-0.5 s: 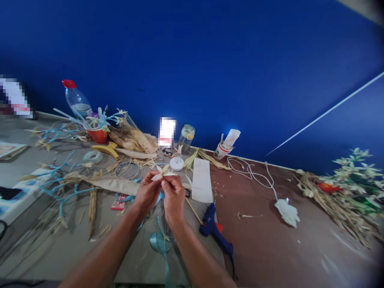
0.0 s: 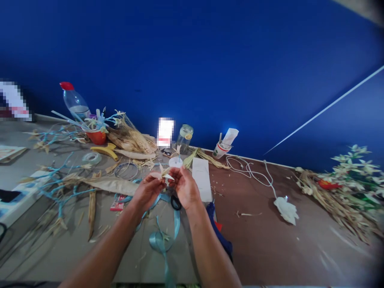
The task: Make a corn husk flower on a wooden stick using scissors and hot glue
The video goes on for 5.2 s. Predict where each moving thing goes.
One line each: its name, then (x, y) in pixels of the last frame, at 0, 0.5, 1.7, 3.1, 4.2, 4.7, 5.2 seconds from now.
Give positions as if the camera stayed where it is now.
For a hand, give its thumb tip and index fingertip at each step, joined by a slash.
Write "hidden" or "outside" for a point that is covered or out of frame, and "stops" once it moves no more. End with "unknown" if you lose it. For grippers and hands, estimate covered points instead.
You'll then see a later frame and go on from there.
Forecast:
left hand: (162, 179)/(160, 179) (162, 181)/(160, 181) (162, 182)/(162, 178) (160, 180)/(161, 181) (161, 180)/(161, 177) (161, 183)/(164, 174) (161, 185)/(165, 172)
right hand: (181, 165)/(172, 170) (169, 173)/(171, 176) (170, 174)/(171, 176) (169, 176)/(169, 177) (168, 176)/(167, 178) (166, 178)/(167, 180) (166, 179)/(167, 182)

